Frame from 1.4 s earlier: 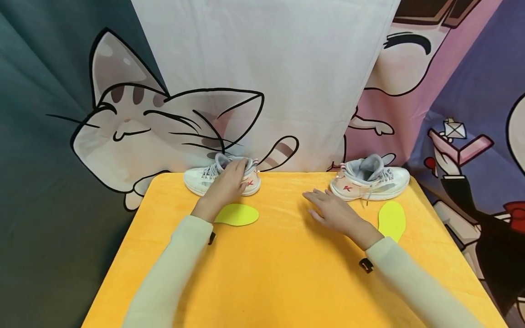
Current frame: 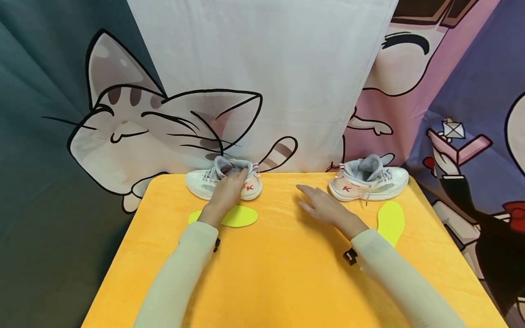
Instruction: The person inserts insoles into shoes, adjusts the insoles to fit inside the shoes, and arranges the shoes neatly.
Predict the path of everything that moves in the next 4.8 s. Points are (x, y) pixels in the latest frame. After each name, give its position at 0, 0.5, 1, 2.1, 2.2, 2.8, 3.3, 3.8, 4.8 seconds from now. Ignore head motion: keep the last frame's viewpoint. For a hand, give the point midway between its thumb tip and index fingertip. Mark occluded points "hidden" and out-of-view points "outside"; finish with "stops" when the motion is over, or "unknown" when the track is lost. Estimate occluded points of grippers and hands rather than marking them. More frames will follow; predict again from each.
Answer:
white sneaker: (225, 181) (236, 184) (251, 191) (278, 208) (280, 209) (285, 216) (285, 218) stops
left hand: (244, 177) (256, 185) (272, 200) (290, 230) (290, 231) (289, 235) (286, 234) (275, 215) (280, 210)
right hand: (298, 195) (292, 188) (287, 179) (299, 208) (300, 210) (303, 219) (301, 222) stops

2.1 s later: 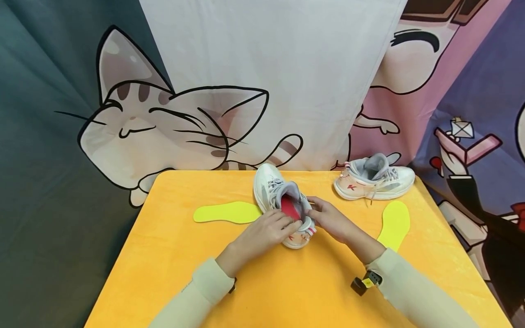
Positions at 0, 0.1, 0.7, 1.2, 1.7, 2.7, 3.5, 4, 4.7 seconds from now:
white sneaker: (283, 205) (285, 206) (289, 213) (290, 215) (290, 215) (290, 218) stops
left hand: (295, 227) (295, 228) (293, 231) (291, 231) (280, 212) (284, 206) (290, 205) (288, 193) (289, 195)
right hand: (303, 205) (305, 207) (307, 216) (306, 219) (303, 215) (302, 217) stops

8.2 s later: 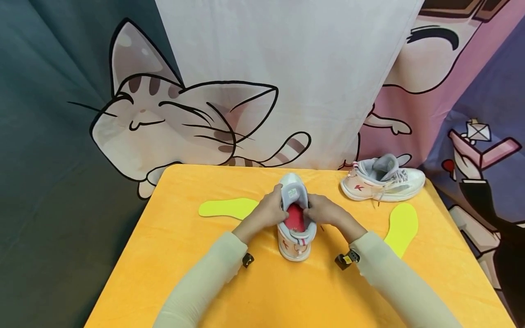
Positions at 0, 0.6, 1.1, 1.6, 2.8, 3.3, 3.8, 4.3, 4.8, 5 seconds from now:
left hand: (284, 199) (284, 199) (282, 198) (283, 204) (285, 200) (265, 193) (240, 194) (231, 203) stops
right hand: (302, 209) (306, 209) (306, 207) (305, 209) (301, 205) (305, 205) (321, 202) (328, 204) (332, 204) (333, 203)

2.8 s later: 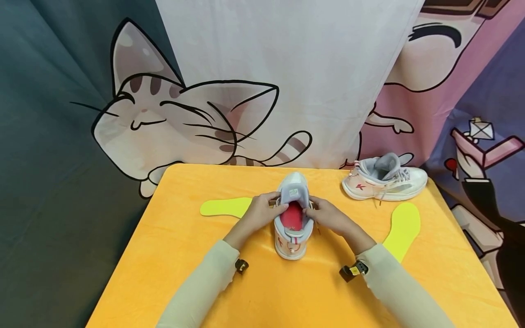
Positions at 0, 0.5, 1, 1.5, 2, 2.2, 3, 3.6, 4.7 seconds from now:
yellow insole: (234, 207) (234, 207) (234, 207) (234, 207) (235, 207) (234, 208) (242, 191) (267, 182) (282, 178)
left hand: (286, 200) (266, 192) (241, 194) (232, 202) (233, 203) (232, 203) (232, 193) (254, 187) (275, 188)
right hand: (302, 204) (306, 205) (322, 201) (329, 203) (333, 203) (335, 203) (332, 188) (312, 184) (289, 201)

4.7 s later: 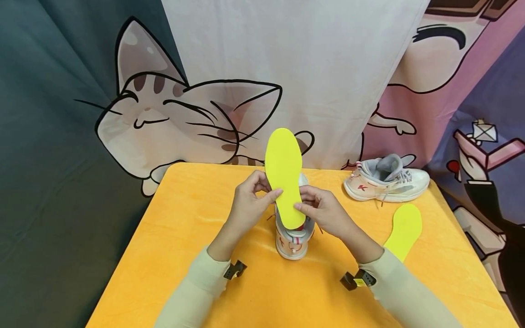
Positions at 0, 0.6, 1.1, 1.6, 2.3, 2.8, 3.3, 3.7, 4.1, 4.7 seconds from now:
white sneaker: (294, 221) (294, 221) (294, 221) (294, 221) (294, 221) (294, 221) (294, 221) (294, 216) (295, 215) (297, 208)
yellow insole: (285, 178) (290, 189) (289, 203) (299, 196) (306, 192) (311, 194) (317, 192) (325, 196) (336, 194) (344, 193)
left hand: (277, 187) (256, 158) (265, 165) (267, 172) (276, 180) (276, 179) (278, 176) (291, 195) (293, 193) (287, 186)
right hand: (292, 201) (302, 208) (305, 217) (310, 205) (297, 193) (299, 192) (311, 192) (316, 198) (325, 195) (334, 196)

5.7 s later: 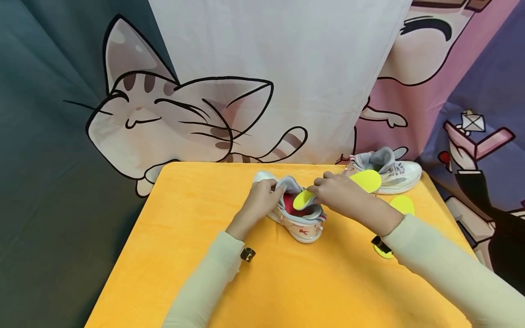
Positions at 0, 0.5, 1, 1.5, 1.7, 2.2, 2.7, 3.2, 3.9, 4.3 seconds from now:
yellow insole: (335, 189) (322, 193) (316, 193) (314, 199) (313, 201) (300, 202) (300, 202) (299, 202) (294, 202) (291, 202)
left hand: (281, 192) (279, 192) (280, 192) (280, 192) (280, 192) (282, 190) (268, 181) (264, 183) unknown
right hand: (313, 200) (303, 200) (295, 196) (292, 202) (291, 204) (306, 205) (318, 209) (317, 209) (315, 206) (308, 206)

